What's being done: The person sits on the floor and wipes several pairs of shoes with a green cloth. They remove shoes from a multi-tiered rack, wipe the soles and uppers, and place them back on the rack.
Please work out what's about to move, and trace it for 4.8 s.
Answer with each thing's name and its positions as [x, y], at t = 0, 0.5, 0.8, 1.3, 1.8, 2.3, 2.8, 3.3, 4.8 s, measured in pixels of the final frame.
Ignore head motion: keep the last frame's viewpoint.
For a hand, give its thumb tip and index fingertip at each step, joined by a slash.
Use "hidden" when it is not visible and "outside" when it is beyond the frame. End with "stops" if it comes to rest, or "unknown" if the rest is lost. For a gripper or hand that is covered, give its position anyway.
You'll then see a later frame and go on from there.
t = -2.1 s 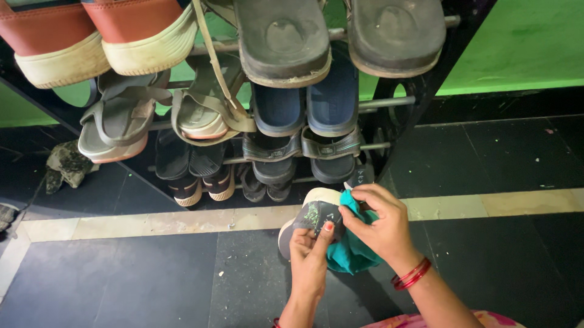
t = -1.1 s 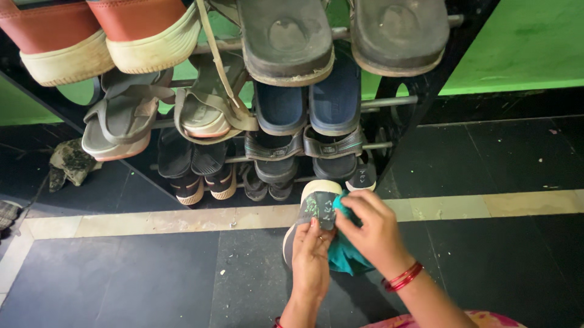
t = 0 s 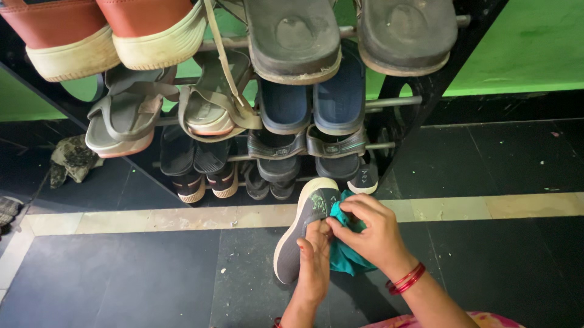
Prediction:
grey slip-on shoe with white sole: [304, 230] [305, 232] [307, 229] [315, 226] [319, 233] [318, 233] [313, 231] [316, 243] [340, 225]
teal green cloth: [347, 246] [341, 239] [346, 232] [345, 247] [350, 253] [350, 252] [348, 253] [345, 235] [338, 266]
left hand: [297, 242]/[327, 209] [293, 238]/[324, 209] [292, 230]/[319, 209] [320, 225]/[318, 216] [319, 228]/[317, 219] [316, 228]/[316, 220] [332, 236]/[325, 220] [321, 234]/[322, 218] [237, 230]/[250, 221]
right hand: [332, 223]/[342, 208] [331, 230]/[331, 215] [333, 248]/[330, 239] [327, 225]/[329, 212] [337, 215]/[340, 204] [336, 216]/[340, 206] [333, 220]/[326, 200] [347, 202]/[343, 190] [371, 224]/[359, 212]

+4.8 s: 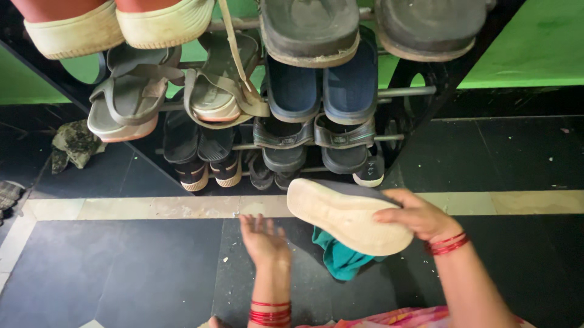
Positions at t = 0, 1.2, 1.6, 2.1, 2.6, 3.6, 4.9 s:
grey slip-on shoe with white sole: [347, 216] [324, 186] [305, 181] [318, 181] [305, 176] [296, 180] [317, 192]
teal green cloth: [343, 257] [376, 189] [345, 220] [343, 249] [369, 225] [362, 232] [384, 224]
left hand: [242, 218]/[255, 209] [287, 216]/[326, 205] [278, 210]/[315, 195] [295, 224]/[304, 193] [282, 218]/[299, 194] [269, 214]/[304, 196] [288, 208]/[347, 213]
right hand: [378, 216]/[366, 204] [379, 199]/[382, 181] [339, 231]/[344, 209] [310, 251]/[331, 224] [361, 204]/[366, 186] [370, 191]/[349, 189] [414, 229]/[408, 212]

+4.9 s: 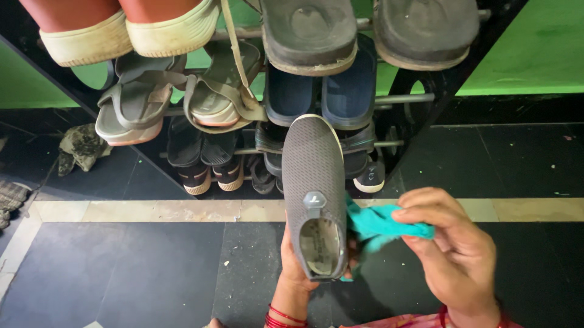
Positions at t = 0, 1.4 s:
teal green cloth: [379, 228] [343, 272]
left hand: [286, 212]/[344, 217] [303, 226]/[318, 202]
right hand: [408, 232]/[403, 216] [362, 222]/[331, 211]

